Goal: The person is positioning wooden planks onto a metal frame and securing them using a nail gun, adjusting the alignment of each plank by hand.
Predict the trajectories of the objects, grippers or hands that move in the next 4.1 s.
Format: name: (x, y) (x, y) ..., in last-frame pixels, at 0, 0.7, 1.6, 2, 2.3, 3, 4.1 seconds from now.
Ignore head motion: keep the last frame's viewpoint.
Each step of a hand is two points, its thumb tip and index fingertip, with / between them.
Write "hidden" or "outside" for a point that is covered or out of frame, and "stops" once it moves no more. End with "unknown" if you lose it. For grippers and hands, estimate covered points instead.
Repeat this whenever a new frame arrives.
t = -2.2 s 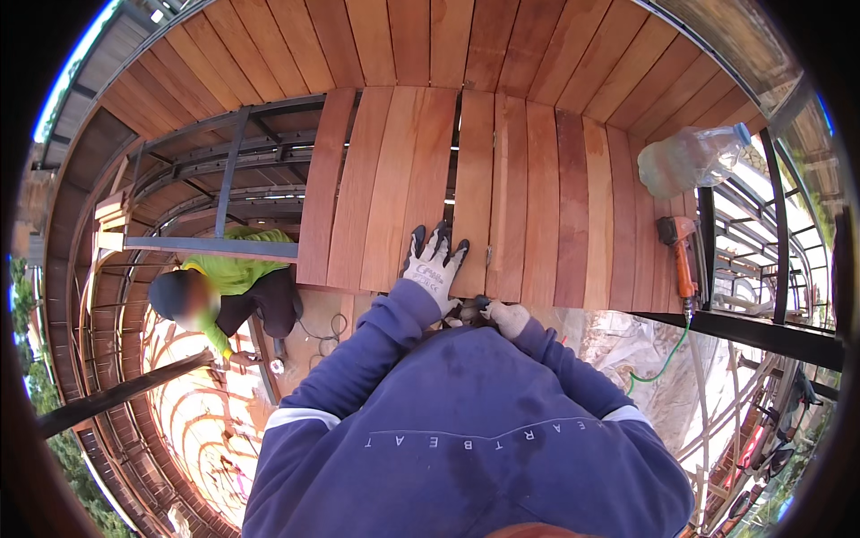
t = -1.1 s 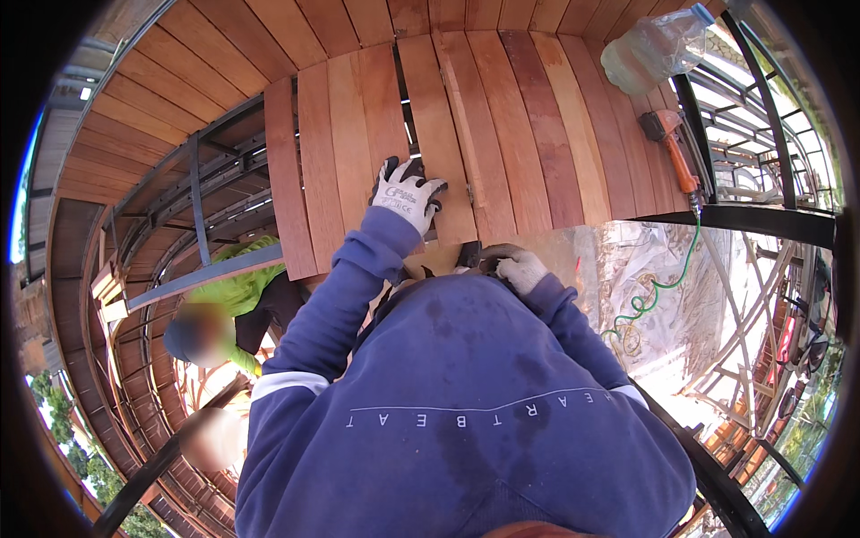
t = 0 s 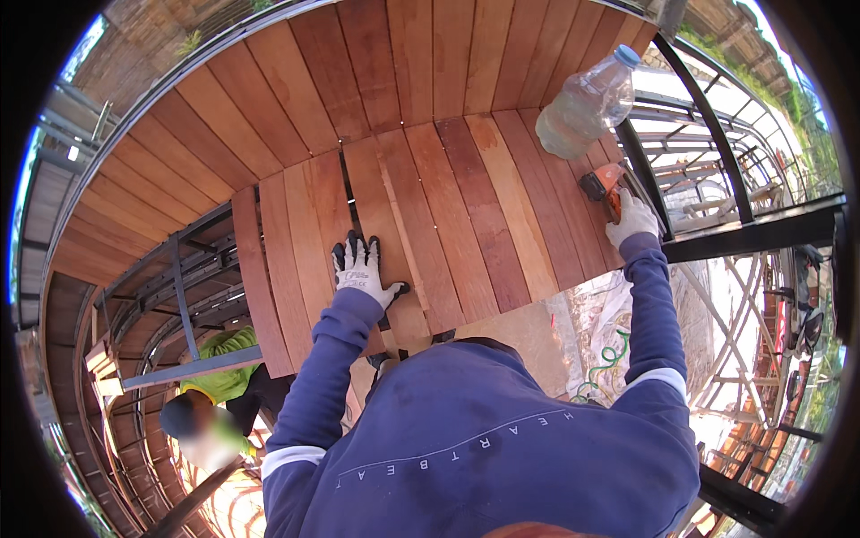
orange pneumatic nail gun: (611, 192) (628, 223) (531, 372) (506, 380) (526, 369) (473, 278) (322, 130)
light orange-brown wooden plank: (383, 242) (365, 247) (355, 259) (355, 259) (355, 259) (355, 259) hidden
left hand: (400, 287)/(370, 239) (408, 281)/(379, 229) (408, 266)/(382, 214) (492, 347)/(511, 343) (494, 343)/(514, 323) (447, 301)/(474, 282) unknown
right hand: (615, 224)/(627, 191) (624, 249)/(633, 225) (565, 366)/(568, 326) (547, 382)/(539, 340) (556, 387)/(613, 382) (479, 288)/(473, 258) (345, 141)/(355, 133)

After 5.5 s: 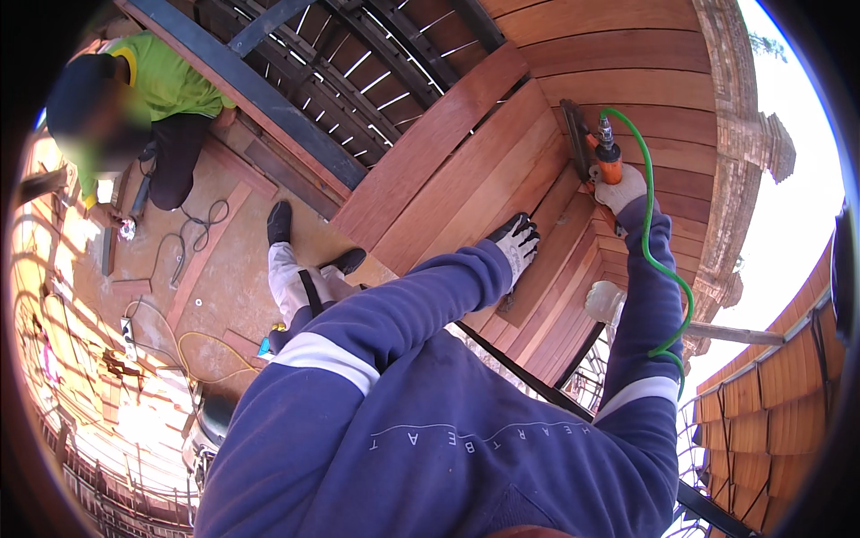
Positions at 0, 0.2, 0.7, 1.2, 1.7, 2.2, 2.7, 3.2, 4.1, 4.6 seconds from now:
orange pneumatic nail gun: (598, 161) (597, 162) (598, 161) (596, 156) (597, 156) (601, 162) (620, 326) (535, 400) (518, 387) (491, 407)
light orange-brown wooden plank: (544, 226) (546, 222) (546, 223) (546, 224) (545, 222) (543, 229) (524, 237) (550, 258) (542, 268) (542, 268)
left hand: (513, 284)/(532, 248) (512, 284)/(532, 248) (516, 280)/(532, 248) (518, 269)/(531, 250) (517, 270)/(530, 249) (512, 283)/(531, 248) (498, 274)/(521, 237) (491, 308)/(513, 284) (493, 379)/(487, 366) (483, 412)/(477, 393)
right hand: (598, 184)/(597, 173) (598, 186)/(595, 175) (597, 185)/(596, 173) (597, 179)/(596, 170) (598, 177)/(594, 168) (600, 189)/(602, 177) (599, 351)/(625, 319) (527, 405)/(544, 391) (519, 390)/(520, 381) (461, 436)/(501, 432)

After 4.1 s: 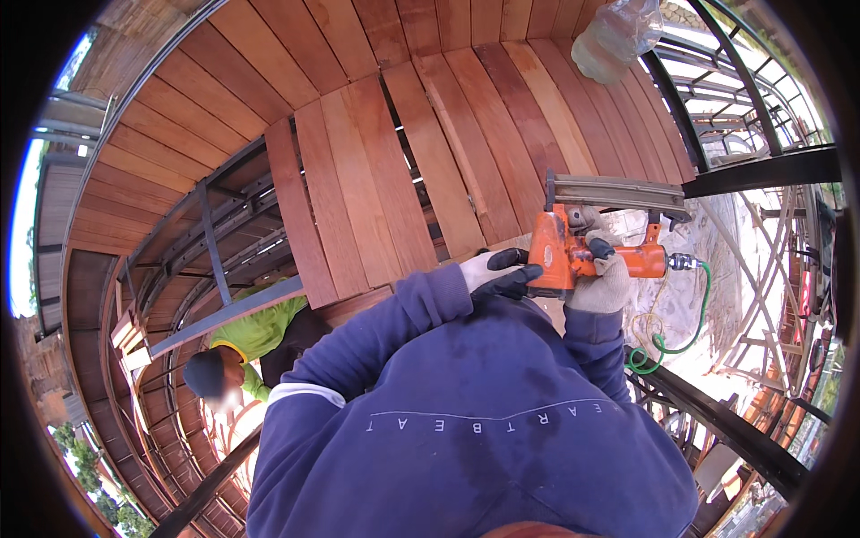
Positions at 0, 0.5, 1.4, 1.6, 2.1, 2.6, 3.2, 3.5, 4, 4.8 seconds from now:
orange pneumatic nail gun: (589, 246) (562, 298) (542, 264) (537, 254) (520, 246) (490, 238) (474, 241) (474, 238) (498, 237) (504, 229)
left hand: (528, 272)/(534, 261) (545, 313)/(548, 293) (464, 246)/(479, 257) (468, 248)/(480, 259) (470, 254)/(480, 265) (483, 256)/(493, 268) (490, 255)/(496, 268) (490, 253)/(496, 267) (486, 251)/(495, 264) (485, 248)/(489, 268)
right hand: (598, 246)/(594, 234) (568, 349)/(597, 315) (552, 295)/(549, 279) (545, 289)/(543, 268) (534, 283)/(530, 263) (521, 273)/(517, 254) (515, 271)/(508, 249) (512, 265)/(512, 249) (531, 265)/(530, 249) (537, 257)/(540, 243)

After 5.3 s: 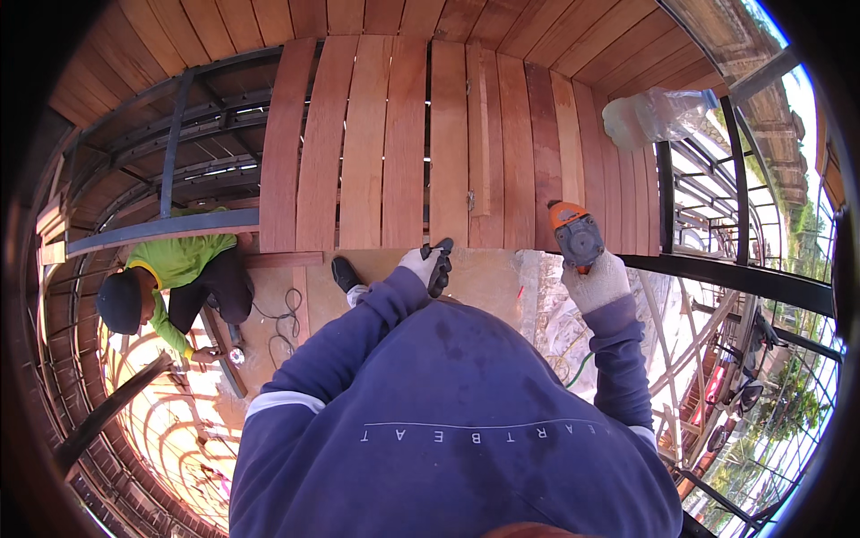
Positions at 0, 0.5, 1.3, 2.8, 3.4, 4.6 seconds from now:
orange pneumatic nail gun: (575, 235) (582, 195) (580, 195) (590, 207) stops
narrow wooden spacer strip: (480, 132) (480, 132) (480, 132) (486, 117) (480, 148) (517, 185)
left hand: (442, 244)/(443, 261) (552, 396)/(536, 366) (673, 420)/(672, 377) (411, 243)/(415, 193) (409, 243)/(414, 192) (390, 230)/(407, 246)
right hand: (571, 264)/(576, 244) (567, 211)/(596, 181) (569, 192)/(588, 168) (479, 176)/(495, 180) (482, 129)/(499, 134) (511, 188)/(527, 190)

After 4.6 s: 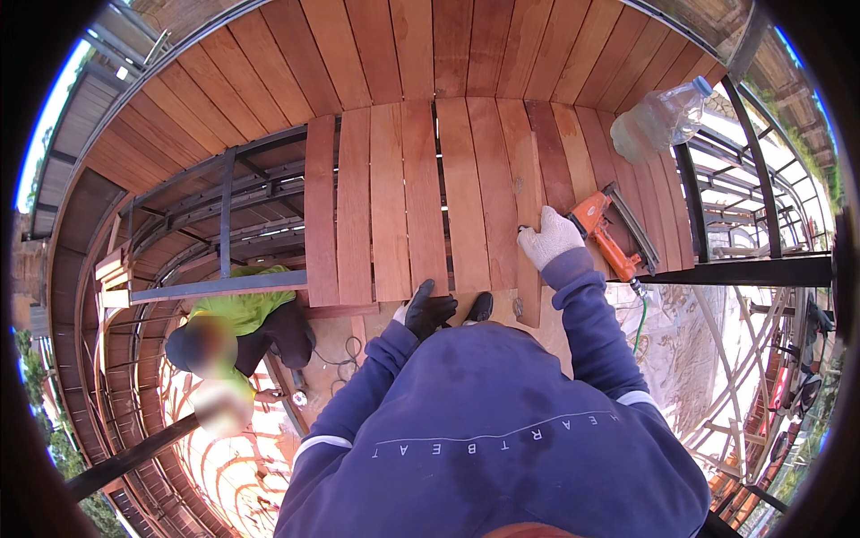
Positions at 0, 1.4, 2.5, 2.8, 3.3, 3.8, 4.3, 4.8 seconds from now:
narrow wooden spacer strip: (529, 226) (456, 174) (457, 173) (452, 174) (456, 176) (450, 175) stops
left hand: (426, 280)/(445, 293) (449, 292)/(456, 284) (422, 268)/(421, 254) (415, 185)/(409, 160) (425, 190)/(415, 163) (425, 200)/(412, 163) (419, 200)/(404, 163) (417, 196)/(401, 158)
right hand: (526, 228)/(543, 227) (450, 167)/(468, 161) (453, 166)/(468, 160) (448, 164)/(464, 158) (450, 174)/(468, 166) (446, 193)/(465, 176) (493, 262)/(501, 237) (493, 259)/(499, 235)

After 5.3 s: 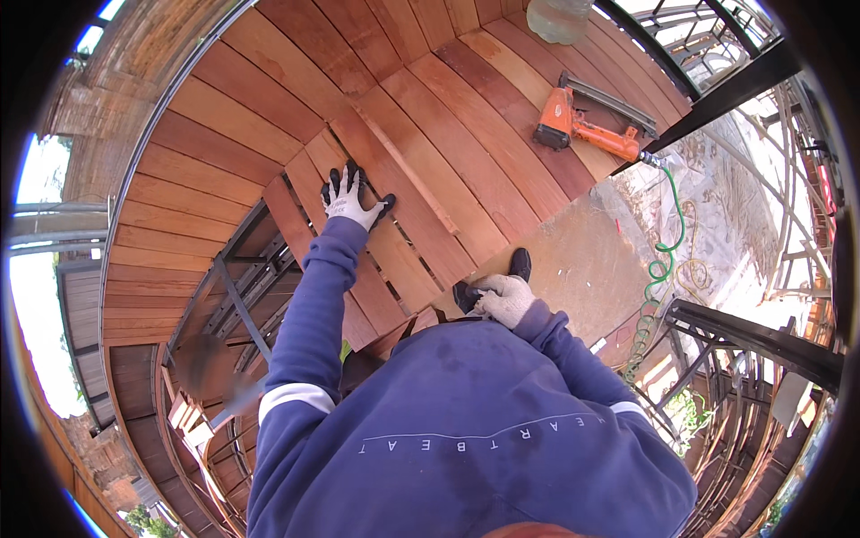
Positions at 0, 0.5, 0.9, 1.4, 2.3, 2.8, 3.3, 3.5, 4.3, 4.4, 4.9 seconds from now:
right hand: (487, 300)/(480, 296) (464, 288)/(464, 295) (474, 281)/(466, 292) (480, 283)/(469, 294) (475, 297)/(465, 295) (475, 301)/(470, 306) (465, 310)/(463, 304) (464, 306)/(465, 306) (465, 301)/(464, 298) (471, 295)/(466, 281) (484, 207)/(478, 188)

